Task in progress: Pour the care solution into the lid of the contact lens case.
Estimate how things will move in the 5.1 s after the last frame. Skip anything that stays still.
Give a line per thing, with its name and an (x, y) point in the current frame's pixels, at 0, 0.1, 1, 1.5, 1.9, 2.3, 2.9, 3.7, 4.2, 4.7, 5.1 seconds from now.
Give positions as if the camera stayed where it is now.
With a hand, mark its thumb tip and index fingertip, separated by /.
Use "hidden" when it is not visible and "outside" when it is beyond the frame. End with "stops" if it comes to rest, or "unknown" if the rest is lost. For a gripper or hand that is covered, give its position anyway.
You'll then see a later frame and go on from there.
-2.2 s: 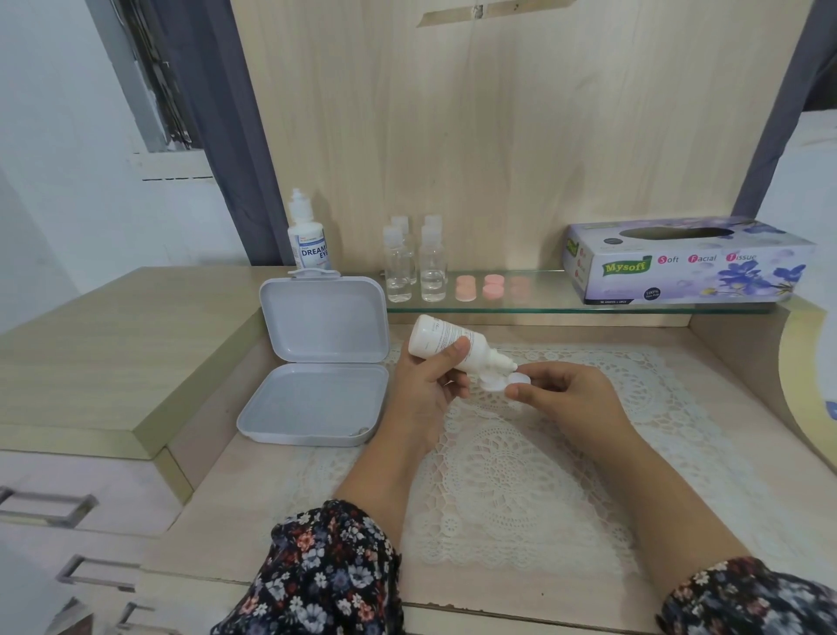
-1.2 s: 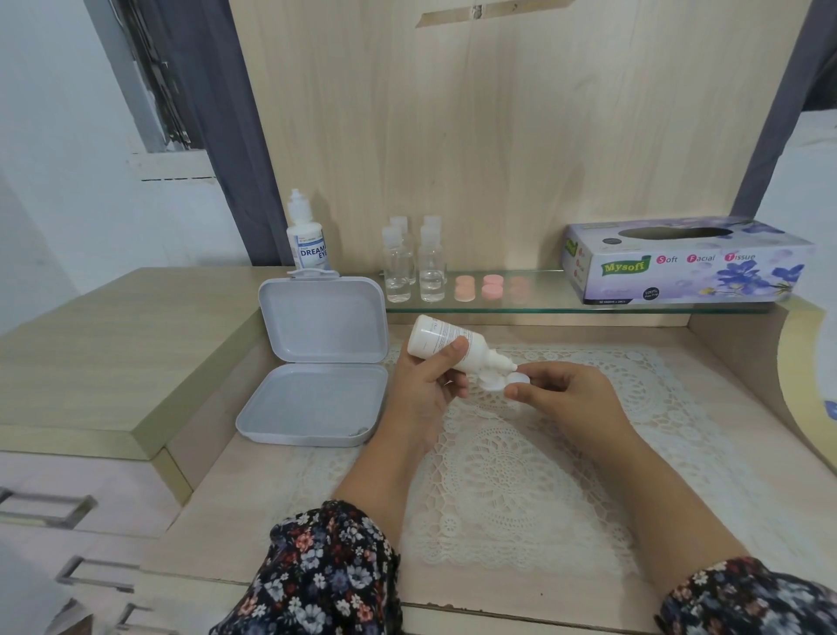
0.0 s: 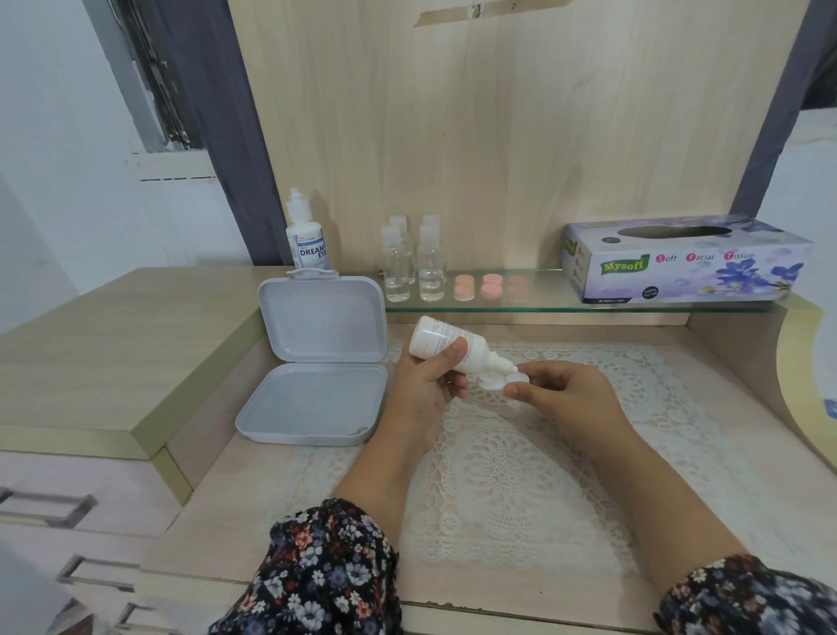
white solution bottle: (454, 346) (454, 346) (453, 345) (431, 340) (426, 338) (432, 340) (440, 344) (455, 352) (457, 352) (462, 353) (490, 367)
white contact lens case: (504, 380) (504, 380) (504, 379) (506, 393) (509, 401) (525, 409) stops
white bottle cap: hidden hidden hidden hidden (550, 373) (550, 373) (549, 384) (521, 349) (513, 350) (517, 352) (542, 339)
left hand: (471, 342)/(455, 339) (470, 341)/(456, 338) (462, 336)/(453, 337) (423, 323)/(436, 334) (413, 322)/(432, 334) (420, 323)/(436, 336) (427, 330)/(444, 342) (451, 336)/(464, 350) (456, 338)/(465, 350) (460, 338)/(470, 349) (498, 364)/(487, 361)
right hand: (504, 388)/(507, 370) (504, 388)/(508, 371) (506, 387)/(509, 371) (507, 397)/(513, 383) (510, 406)/(517, 401) (526, 417)/(531, 405) (552, 373)/(546, 356) (529, 364)/(528, 340) (538, 343)/(527, 369) (525, 357)/(525, 348) (556, 337)/(546, 338)

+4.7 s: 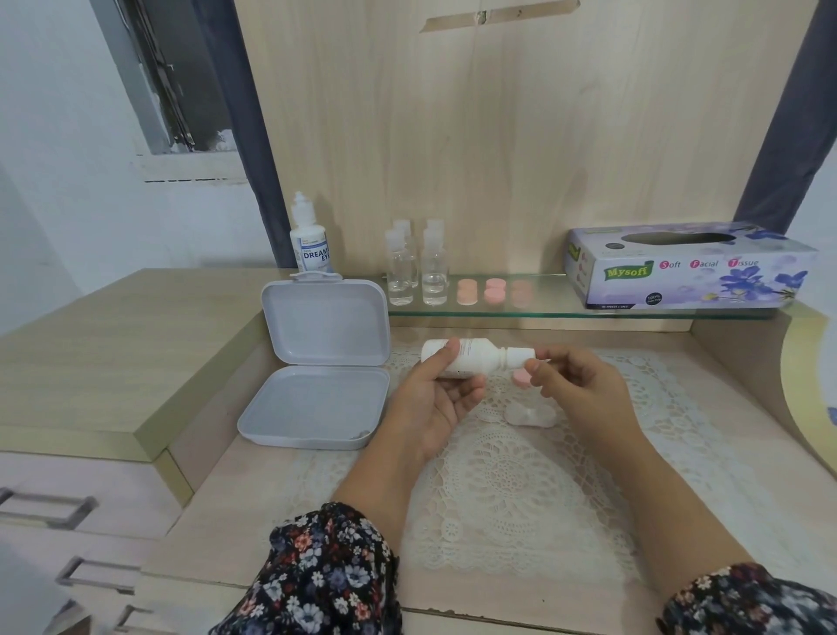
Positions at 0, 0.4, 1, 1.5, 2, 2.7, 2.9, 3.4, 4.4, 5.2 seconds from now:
white solution bottle: (464, 357) (493, 372) (453, 351) (450, 349) (438, 355) (444, 357) (448, 355) (445, 364) stops
white bottle cap: (521, 357) (545, 345) (479, 308) (438, 292) (436, 312) (443, 321) stops
pink lens case lid: (522, 377) (522, 377) (522, 377) (522, 377) (522, 377) (522, 377) (522, 377) (522, 377) hidden (516, 403)
left hand: (463, 343)/(473, 353) (501, 369)/(490, 366) (440, 335)/(450, 340) (468, 359)/(455, 337) (466, 373)/(429, 340) (469, 354)/(436, 332) (460, 349)/(450, 339) (491, 374)/(511, 356) (482, 400)/(495, 405) (523, 403)/(525, 382)
right hand: (528, 362)/(529, 353) (559, 342)/(550, 343) (559, 347)/(546, 352) (557, 349)/(544, 354) (523, 428)/(532, 397) (531, 423)/(536, 409) (530, 423)/(536, 411) (530, 416)/(536, 408) stops

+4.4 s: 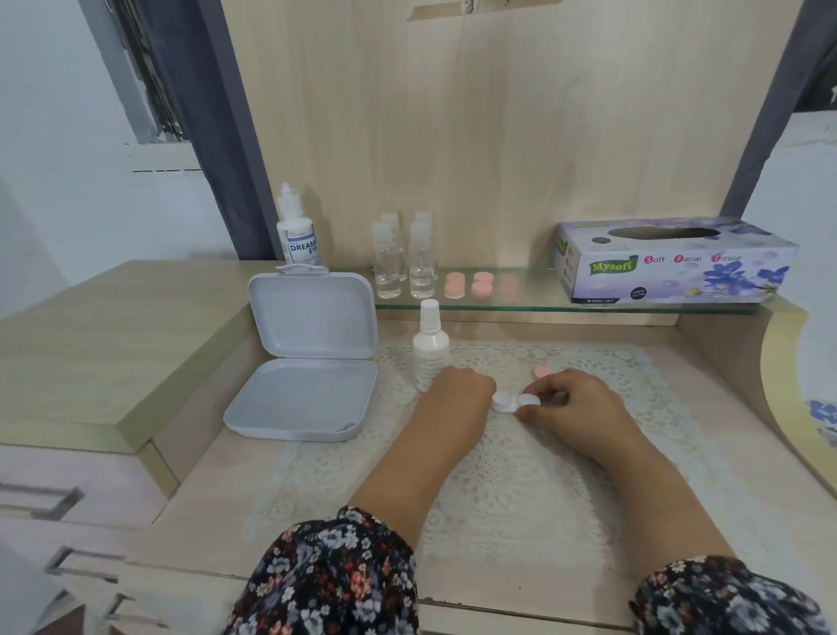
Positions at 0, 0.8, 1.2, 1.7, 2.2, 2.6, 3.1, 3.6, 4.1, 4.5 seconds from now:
left hand: (467, 393)/(480, 398) (507, 395)/(510, 375) (508, 392)/(506, 379) (510, 394)/(501, 384) (508, 391)/(501, 382) (504, 396)/(506, 374) (511, 398)/(503, 381) (509, 399)/(509, 364) (500, 401)/(506, 380) (502, 396)/(510, 388)

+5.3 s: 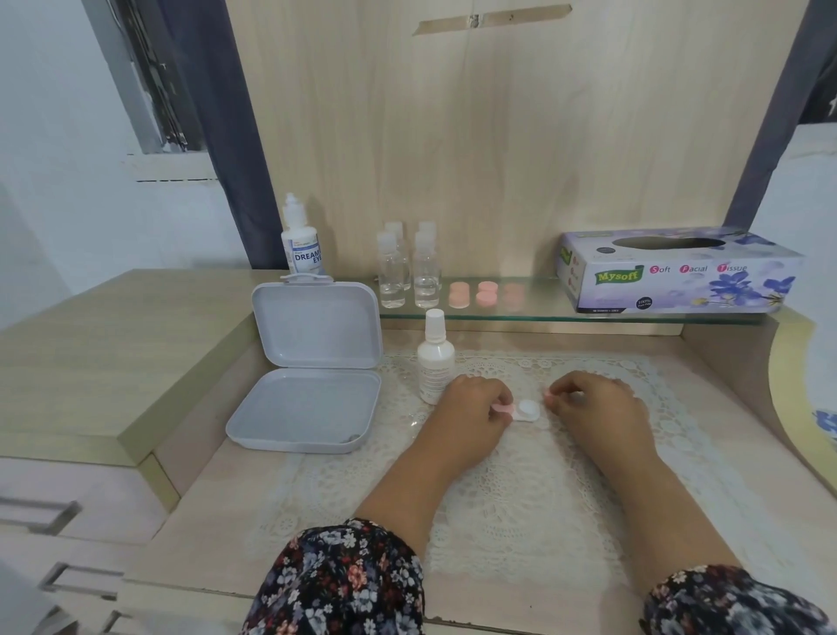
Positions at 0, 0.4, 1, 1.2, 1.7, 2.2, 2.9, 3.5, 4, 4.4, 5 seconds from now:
pink lens case lid: (549, 394) (532, 395) (526, 403) stops
right hand: (548, 395)/(548, 393) (529, 402)/(526, 386) (525, 408)/(519, 391) (522, 408)/(519, 392) (529, 408)/(514, 366) (521, 408)/(517, 362) (515, 410)/(522, 358) (515, 412)/(526, 350) (511, 406)/(518, 356) (518, 407)/(523, 354) (519, 407)/(528, 355)

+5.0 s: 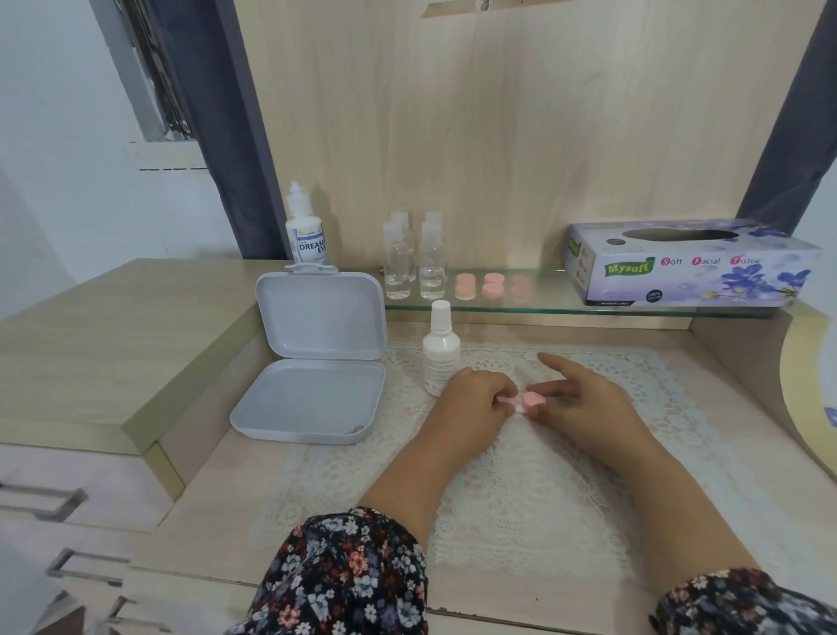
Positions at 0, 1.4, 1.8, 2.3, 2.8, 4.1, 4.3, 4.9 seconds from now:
left hand: (510, 398)/(516, 387) (511, 399)/(515, 388) (495, 393)/(518, 372) (489, 404)/(521, 381) (504, 388)/(510, 372) (510, 396)/(520, 373) (515, 395)/(516, 368) (516, 399)/(514, 370)

